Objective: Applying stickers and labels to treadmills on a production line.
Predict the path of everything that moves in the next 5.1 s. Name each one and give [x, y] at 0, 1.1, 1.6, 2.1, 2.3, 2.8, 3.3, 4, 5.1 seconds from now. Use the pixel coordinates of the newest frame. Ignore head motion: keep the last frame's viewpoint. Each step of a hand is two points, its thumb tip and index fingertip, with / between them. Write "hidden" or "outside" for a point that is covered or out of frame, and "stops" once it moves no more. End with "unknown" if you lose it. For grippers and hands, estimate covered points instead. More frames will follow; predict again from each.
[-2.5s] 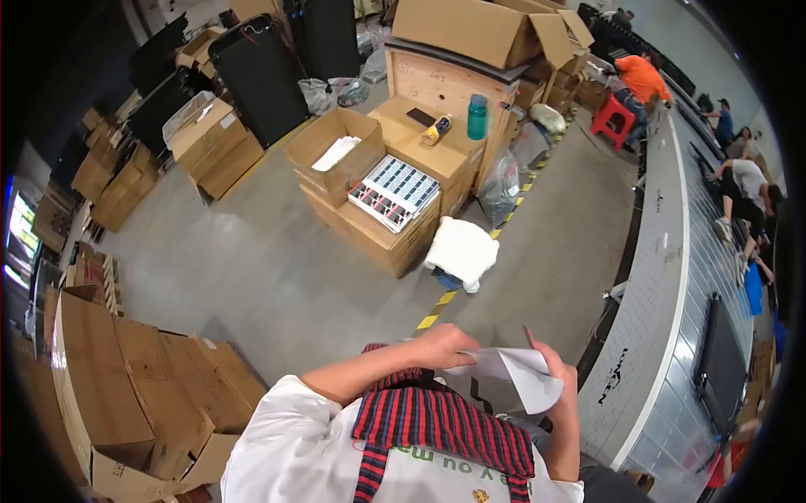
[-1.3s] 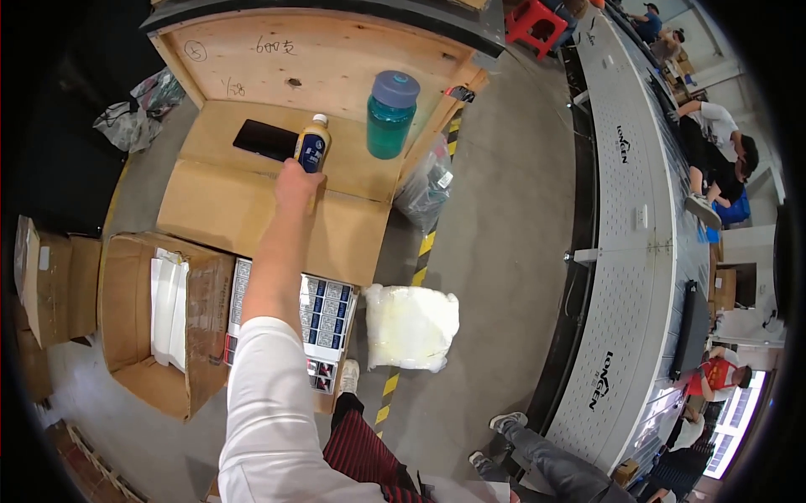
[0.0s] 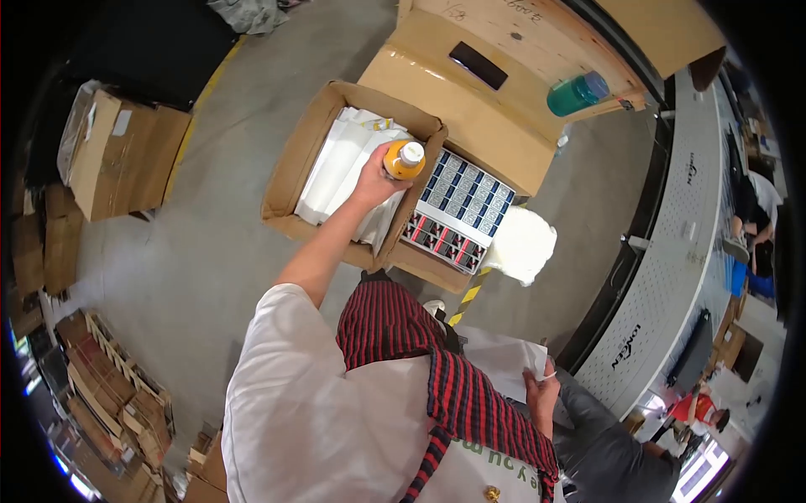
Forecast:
white sticker backing sheets: [501, 358] [492, 369] [502, 450] outside outside outside outside outside outside
orange drink bottle with white cap: [402, 161] [379, 121] hidden hidden hidden hidden hidden hidden hidden
red and black warning sticker: hidden [526, 368] [522, 455] outside outside outside outside outside outside
left hand: [411, 185]/[400, 148] [353, 119]/[348, 101] [504, 410]/[535, 406] [501, 501]/[500, 497] outside outside outside outside outside
right hand: [527, 373]/[541, 356] [498, 387]/[518, 378] [488, 459]/[513, 460] outside outside outside outside outside outside

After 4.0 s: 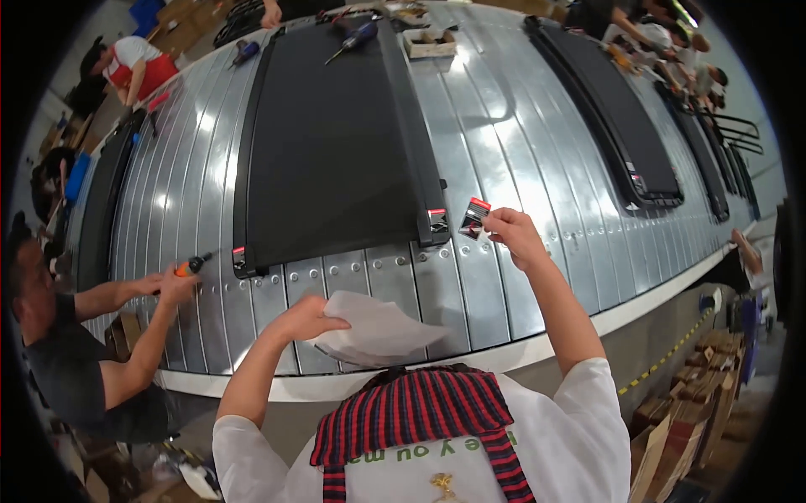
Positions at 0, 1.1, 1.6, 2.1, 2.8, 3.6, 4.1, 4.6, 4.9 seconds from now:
white sticker backing sheets: [375, 331] [401, 255] [400, 253] [405, 250] [382, 255] [176, 275] [136, 285] [138, 277] [143, 270]
red and black warning sticker: [475, 216] [427, 200] [428, 201] [430, 197] [437, 200] [421, 189] stops
left hand: [344, 323]/[343, 316] [401, 231]/[404, 229] [404, 228]/[407, 226] [411, 227]/[414, 224] [388, 245]/[386, 244] [171, 307]/[184, 295] [151, 316]/[164, 304] [160, 314]/[170, 304] [165, 310]/[180, 302]
right hand: [486, 217]/[485, 219] [433, 194]/[435, 198] [433, 194]/[435, 197] [435, 195]/[437, 198] [440, 184]/[452, 187] [199, 282]/[204, 272] [182, 325]/[177, 314] [181, 337]/[178, 319] [192, 333]/[189, 317]

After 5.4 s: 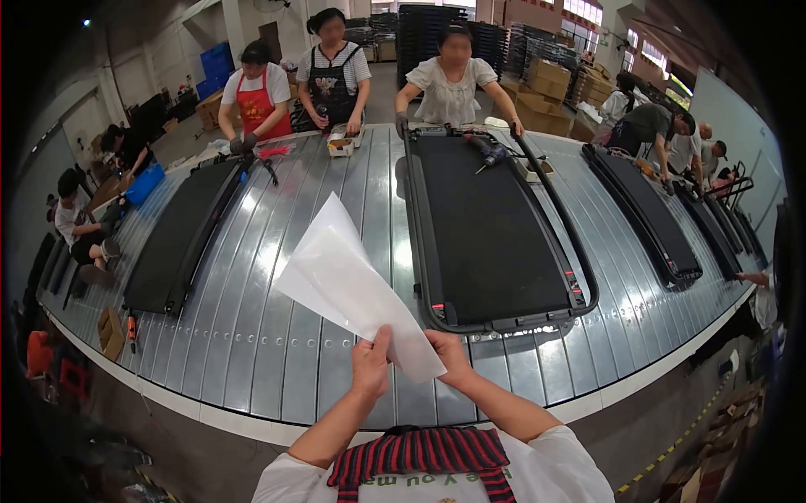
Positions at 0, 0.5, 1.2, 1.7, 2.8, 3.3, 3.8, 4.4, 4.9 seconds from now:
white sticker backing sheets: [353, 283] [343, 283] [333, 297] [394, 312] [402, 317] [427, 322] [444, 321] [417, 312] [444, 337]
blue and white QR code sticker: hidden hidden hidden hidden [437, 366] [409, 357] [424, 354] [403, 353] [499, 313]
left hand: [384, 326]/[393, 325] [365, 331]/[376, 327] [367, 348]/[375, 341] [435, 356]/[433, 348] [401, 341]/[393, 333] [421, 346]/[416, 339] [443, 341]/[437, 334] [423, 337]/[415, 326] [414, 358]/[413, 348]
right hand: [411, 356]/[410, 343] [391, 354]/[395, 348] [393, 374]/[394, 358] [451, 376]/[453, 361] [445, 334]/[447, 336] [438, 340]/[440, 338] [438, 344]/[439, 342] [417, 350]/[416, 347] [512, 318]/[515, 320]

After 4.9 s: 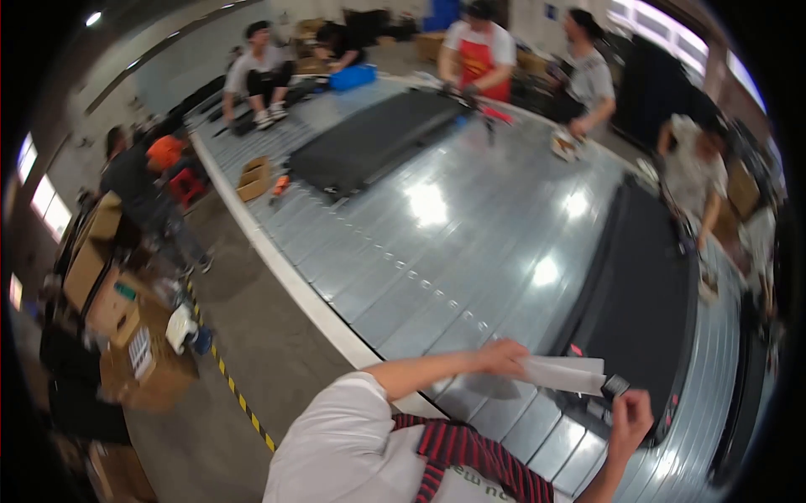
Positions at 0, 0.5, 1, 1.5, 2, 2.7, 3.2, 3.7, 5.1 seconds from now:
white sticker backing sheets: [554, 373] [518, 397] [543, 373] [549, 377] [551, 377] [551, 373] [548, 375] [551, 372] [466, 345]
blue and white QR code sticker: [615, 387] [603, 339] [582, 330] [582, 331] [582, 332] [582, 332] [582, 331] hidden [579, 328]
left hand: [519, 374]/[523, 364] [521, 371]/[521, 370] [544, 350]/[544, 351] [546, 351]/[549, 353] [552, 350]/[552, 351] [554, 346]/[554, 346] [548, 347]/[551, 348] [554, 344]/[558, 343] [457, 336]/[460, 331]
right hand: [619, 399]/[621, 402] [604, 349]/[602, 352] [583, 339]/[582, 343] stops

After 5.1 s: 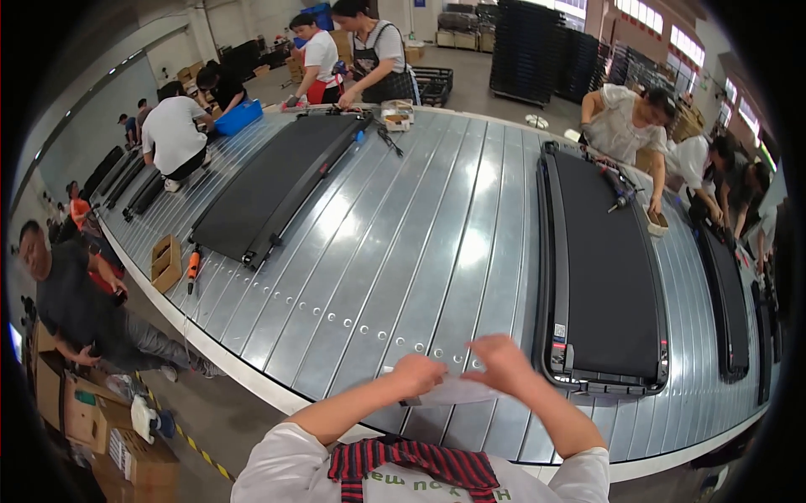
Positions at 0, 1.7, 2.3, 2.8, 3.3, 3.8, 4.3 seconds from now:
white sticker backing sheets: [451, 387] [383, 395] [367, 408] [318, 333] [323, 356] [315, 346] [283, 280]
left hand: [440, 382]/[440, 374] [261, 422]/[260, 418] [334, 406]/[336, 400] [302, 356]/[309, 354] [300, 380]/[303, 378] [290, 371]/[295, 368] [260, 306]/[273, 301]
right hand: [467, 373]/[470, 344] [390, 401]/[404, 398] [342, 407]/[346, 400] [430, 393]/[433, 395] [405, 382]/[407, 395] [377, 387]/[378, 386] [329, 332]/[330, 327]

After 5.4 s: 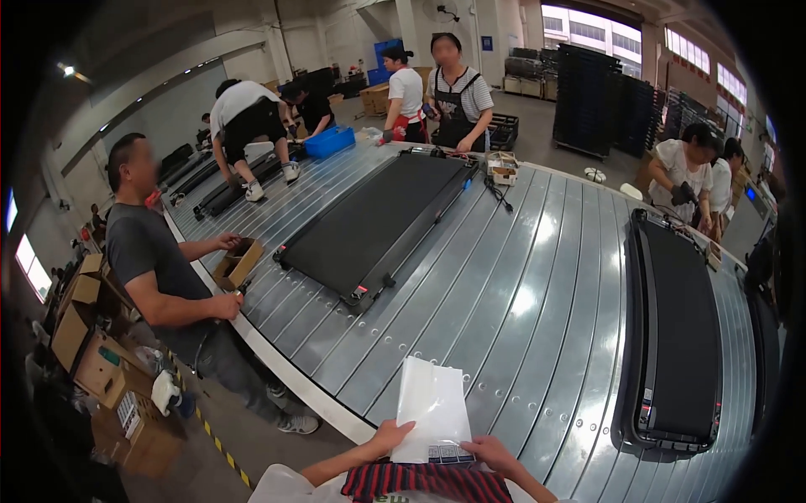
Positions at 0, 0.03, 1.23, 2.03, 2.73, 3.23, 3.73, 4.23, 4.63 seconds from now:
white sticker backing sheets: [431, 410] [429, 409] [428, 424] [491, 448] [472, 449] [453, 463] outside [231, 498] [160, 464]
left hand: [415, 424]/[414, 425] [414, 424]/[412, 425] [411, 437]/[411, 435] [477, 468]/[470, 462] [456, 473]/[450, 466] [438, 485]/[434, 475] outside outside [162, 483]/[166, 484]
right hand: [464, 444]/[463, 451] [463, 443]/[461, 450] [443, 458]/[442, 462] [515, 476]/[511, 479] [498, 479]/[496, 479] [483, 483]/[481, 481] outside [248, 500]/[256, 501] [172, 457]/[179, 459]

